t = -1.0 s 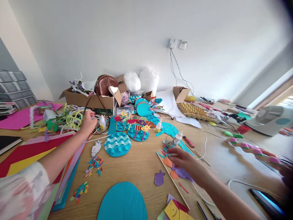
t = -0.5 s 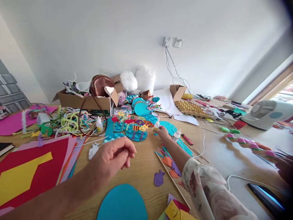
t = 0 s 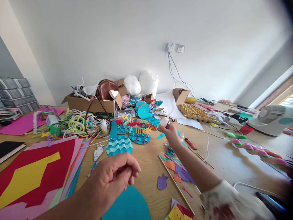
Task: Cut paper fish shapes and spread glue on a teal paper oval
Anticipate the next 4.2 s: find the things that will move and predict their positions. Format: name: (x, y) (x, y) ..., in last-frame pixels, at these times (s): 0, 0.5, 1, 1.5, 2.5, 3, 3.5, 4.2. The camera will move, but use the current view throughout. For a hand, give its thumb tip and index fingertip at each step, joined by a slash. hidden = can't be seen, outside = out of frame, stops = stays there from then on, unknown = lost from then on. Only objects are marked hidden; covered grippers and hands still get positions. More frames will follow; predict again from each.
white glue bottle with yellow label: (164, 123) outside outside outside (146, 204) (149, 207) (149, 218) outside
left hand: (133, 168)/(138, 176) (145, 171)/(146, 160) (135, 178)/(139, 179) (127, 172)/(131, 175) (128, 173)/(128, 177) (109, 187)/(109, 189) outside (60, 188)/(59, 183)
right hand: (158, 123)/(159, 124) outside/(146, 210) outside outside/(135, 210) (137, 214)/(137, 198) (141, 218)/(140, 203) outside/(140, 209) outside/(145, 217)

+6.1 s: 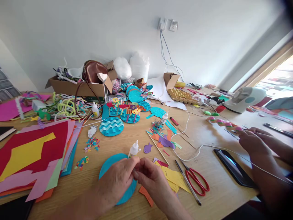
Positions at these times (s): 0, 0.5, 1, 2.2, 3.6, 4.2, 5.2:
white glue bottle with yellow label: (134, 150) (134, 150) (134, 150) (141, 148) (141, 152) (142, 140) (146, 143)
plain teal paper oval: (116, 175) (116, 175) (119, 177) (120, 170) (121, 160) (122, 157) (119, 168)
left hand: (130, 172)/(139, 169) (130, 184)/(141, 173) (113, 185)/(116, 190) (114, 192)/(120, 176) (113, 149)/(114, 144) (110, 161)/(112, 153) (122, 178)/(124, 159)
right hand: (131, 174)/(133, 173) (161, 133)/(162, 133) (159, 123)/(160, 121) (138, 158)/(138, 153) (139, 157)/(138, 155) (139, 145)/(142, 140) (143, 148)/(144, 142)

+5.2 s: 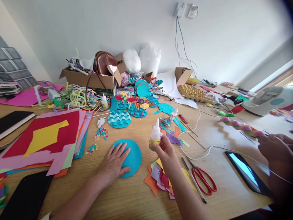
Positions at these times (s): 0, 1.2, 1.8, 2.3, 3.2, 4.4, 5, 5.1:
white glue bottle with yellow label: (155, 136) (132, 151) (147, 141) (124, 150) (116, 154) (112, 156) (113, 152) (112, 152)
left hand: (128, 167)/(130, 150) (135, 151)/(134, 146) (120, 173)/(127, 166) (115, 182)/(123, 172) (117, 183)/(123, 173) (116, 181)/(123, 173) stops
right hand: (152, 142)/(152, 136) (138, 159)/(137, 151) (146, 144)/(147, 139) (117, 159)/(121, 150) (109, 162)/(116, 159) (107, 163)/(112, 160) (107, 161)/(110, 154) (108, 161)/(110, 155)

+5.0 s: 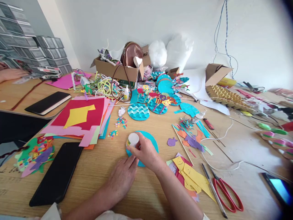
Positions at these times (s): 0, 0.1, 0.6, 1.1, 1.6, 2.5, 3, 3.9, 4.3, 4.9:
white glue bottle with yellow label: (133, 141) (133, 141) (133, 141) (132, 142) (131, 143) (138, 136) (146, 135) (148, 139) (148, 134) (135, 141)
left hand: (132, 166)/(139, 160) (133, 166)/(140, 160) (132, 166)/(138, 159) (133, 166)/(138, 162) (133, 166)/(137, 162) (133, 167)/(139, 159) (132, 167)/(140, 160) (146, 145)/(147, 145) (135, 169)/(143, 162) (136, 171)/(141, 163)
right hand: (128, 147)/(130, 141) (128, 147)/(130, 142) (127, 147)/(131, 143) (126, 148)/(130, 146) (126, 147)/(131, 147) (131, 141)/(134, 137) (150, 128)/(147, 131) (154, 128)/(148, 136) (146, 135)/(146, 133) (128, 147)/(133, 145)

